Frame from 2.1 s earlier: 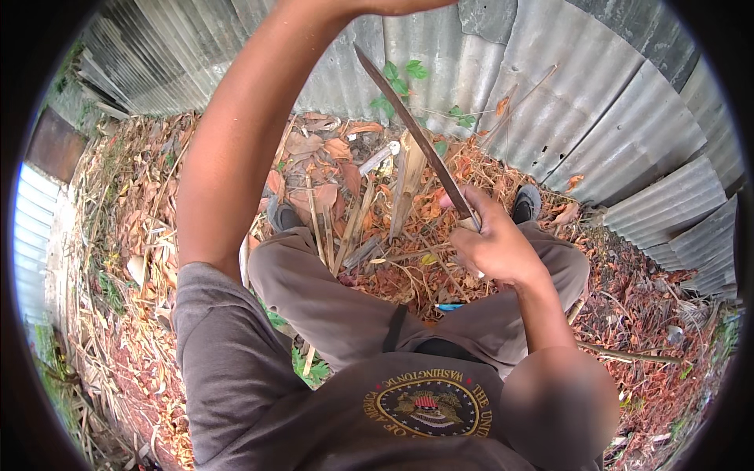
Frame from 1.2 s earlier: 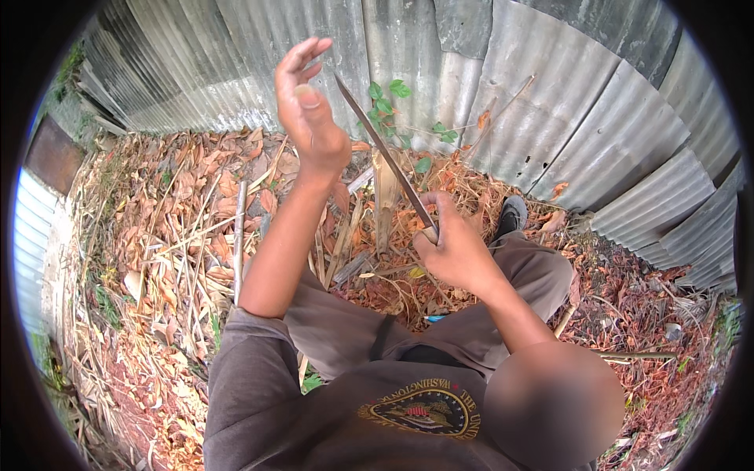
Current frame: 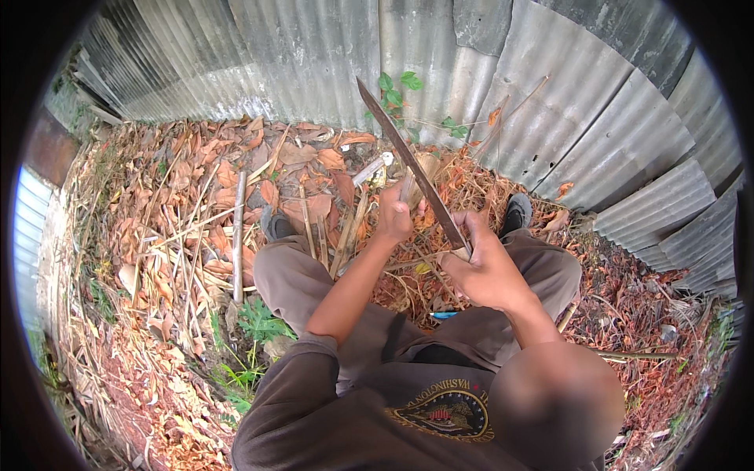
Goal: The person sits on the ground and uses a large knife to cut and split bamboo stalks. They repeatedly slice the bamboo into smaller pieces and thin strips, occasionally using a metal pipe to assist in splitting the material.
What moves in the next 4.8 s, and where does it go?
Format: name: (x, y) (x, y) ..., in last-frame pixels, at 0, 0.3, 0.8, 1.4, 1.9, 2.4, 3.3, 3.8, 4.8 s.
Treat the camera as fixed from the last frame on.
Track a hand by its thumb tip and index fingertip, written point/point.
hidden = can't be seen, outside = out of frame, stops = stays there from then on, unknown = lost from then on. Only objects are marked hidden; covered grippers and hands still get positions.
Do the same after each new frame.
machete with wooden handle: (422, 180) (428, 182) (457, 175) (483, 149) (442, 135) (458, 168) (416, 178) (430, 166) (408, 146)
long bamboo slat: (412, 188) (410, 189) (416, 192) (436, 203) (413, 179) (418, 192) (392, 175) (389, 162) (385, 162)
left hand: (402, 204)/(425, 189) (399, 205)/(421, 198) (430, 188)/(430, 195) (441, 204)/(439, 214) (413, 181)/(417, 198) (427, 210)/(411, 193) (401, 205)/(396, 199) (396, 194)/(394, 189) (397, 196)/(397, 192)
right hand: (445, 264)/(448, 234) (473, 253)/(468, 223) (506, 216)/(491, 188) (518, 169)/(501, 160) (506, 226)/(500, 176) (465, 268)/(477, 239) (427, 251)/(441, 231) (421, 238)/(422, 232) (407, 197)/(409, 202)

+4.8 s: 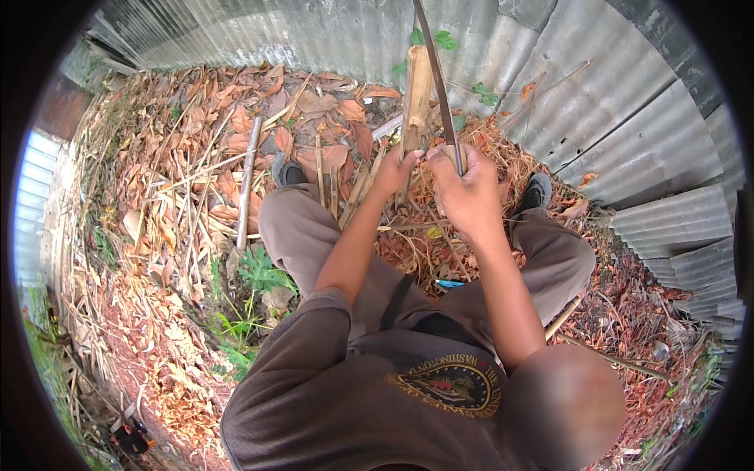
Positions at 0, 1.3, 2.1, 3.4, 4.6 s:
machete with wooden handle: (443, 100) (443, 108) (448, 109) (466, 132) (440, 175)
long bamboo slat: (413, 118) (419, 120) (421, 121) (431, 140) (423, 165)
left hand: (421, 155)/(421, 151) (421, 156)/(422, 153) (425, 159)/(414, 140) (578, 15)/outside (473, 116)/(483, 97)
right hand: (436, 153)/(436, 159) (434, 165)/(432, 173) (442, 172)/(446, 185) (465, 206)/(470, 221) (426, 236)/(426, 232)

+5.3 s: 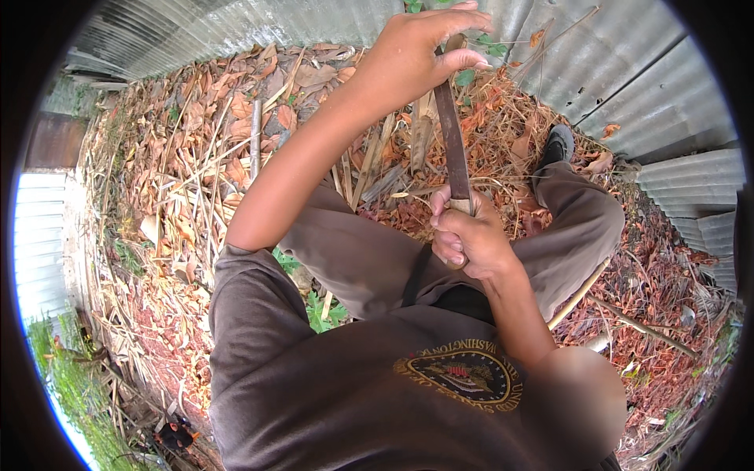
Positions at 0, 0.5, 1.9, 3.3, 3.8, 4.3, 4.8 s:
machete with wooden handle: (451, 135) (456, 139) (425, 150) (426, 151) (400, 126) (453, 182) (517, 172)
long bamboo slat: (423, 124) (420, 133) (416, 94) hidden hidden hidden (365, 22)
left hand: (501, 98)/(492, 24) (499, 70)/(495, 27) (444, 37)/(426, 13) unknown
right hand: (434, 222)/(437, 213) (436, 216)/(439, 207) (429, 203)/(433, 198) (437, 199)/(438, 193) (429, 204)/(432, 189) (471, 222)/(479, 216) (511, 216)/(515, 209)

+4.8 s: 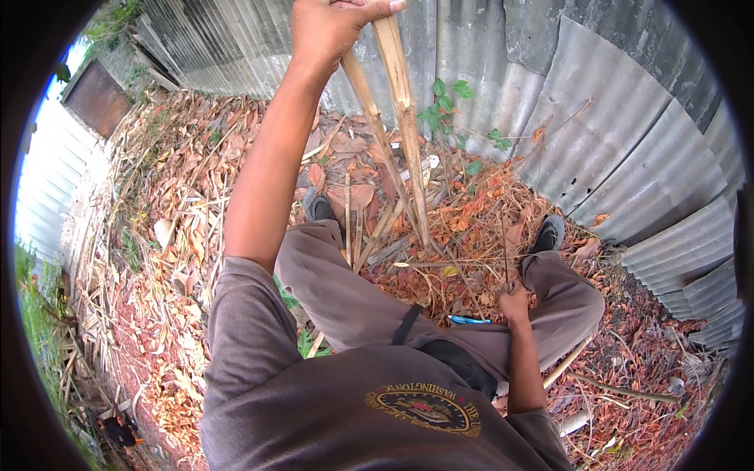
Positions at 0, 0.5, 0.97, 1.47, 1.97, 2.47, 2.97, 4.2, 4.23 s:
machete with wooden handle: (505, 253) (493, 261) (490, 263) (482, 263) (476, 268) (476, 269) (461, 277) (467, 270) (468, 270)
long bamboo slat: (403, 112) (376, 116) (362, 105) (255, 130) (153, 270) (253, 248) (279, 232) (199, 244) (200, 243)
split bamboo strip: (375, 120) (350, 137) (338, 121) (275, 128) (161, 244) (250, 272) (234, 292) (173, 338) (173, 336)
left hand: (390, 4)/(363, 11) (329, 17)/(312, 30) (315, 9)/(294, 20) (134, 86)/(128, 99) unknown
right hand: (496, 291)/(501, 286) (492, 294)/(496, 288) (488, 294)/(494, 290) (484, 294)/(491, 286) (487, 296)/(492, 289) (486, 300)/(492, 289) (483, 300)/(489, 289) (473, 300)/(484, 290) (473, 300)/(484, 290)

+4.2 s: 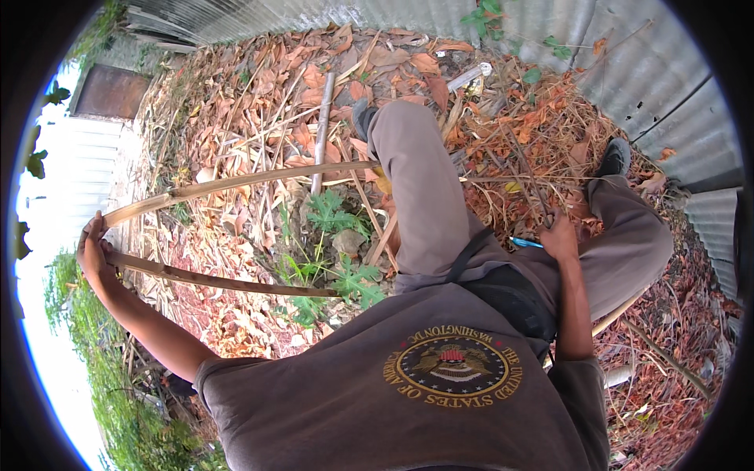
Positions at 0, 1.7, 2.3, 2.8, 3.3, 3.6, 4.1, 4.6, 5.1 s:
machete with wooden handle: (533, 188) (577, 157) (575, 158) (580, 158) (588, 14) (529, 11) (532, 14) outside outside
long bamboo slat: (236, 181) hidden hidden (478, 21) (489, 22) (495, 27) (495, 29) stops
right hand: (538, 223)/(550, 212) (562, 207)/(564, 205) (559, 208)/(563, 204) (562, 219)/(566, 212) (577, 153)/(587, 123) (548, 120)/(554, 92) (547, 113)/(551, 87) (561, 98)/(567, 59) (550, 103)/(538, 68)

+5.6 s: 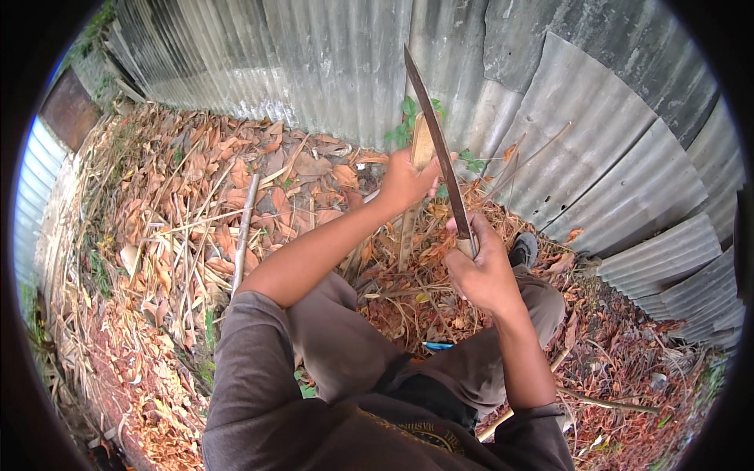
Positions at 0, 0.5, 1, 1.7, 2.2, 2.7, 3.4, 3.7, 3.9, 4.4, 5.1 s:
machete with wooden handle: (445, 162) (471, 157) (448, 171) (453, 147) (447, 170) (537, 140) (449, 171) (458, 157) (513, 159) (455, 172) (458, 179)
long bamboo slat: (415, 183) (421, 185) (418, 191) (414, 187) (414, 193) (413, 192) (421, 198) (420, 197) (422, 196) (419, 201) (422, 202)
left hand: (448, 157)/(446, 168) (458, 160)/(446, 174) (449, 160)/(445, 170) (447, 160)/(436, 174) (447, 164)/(439, 173) (450, 166)/(433, 180) (438, 184)/(436, 182) (434, 180)/(435, 179) (438, 180)/(437, 177) (437, 184)/(436, 183) (439, 183)/(437, 184)
right hand: (450, 254)/(451, 229) (471, 251)/(480, 214) (451, 261)/(451, 237) (455, 243)/(458, 213) (457, 261)/(453, 232) (476, 241)/(486, 197) (453, 258)/(452, 229) (462, 255)/(467, 219) (476, 251)/(485, 206) (462, 260)/(450, 230) (459, 261)/(459, 239)

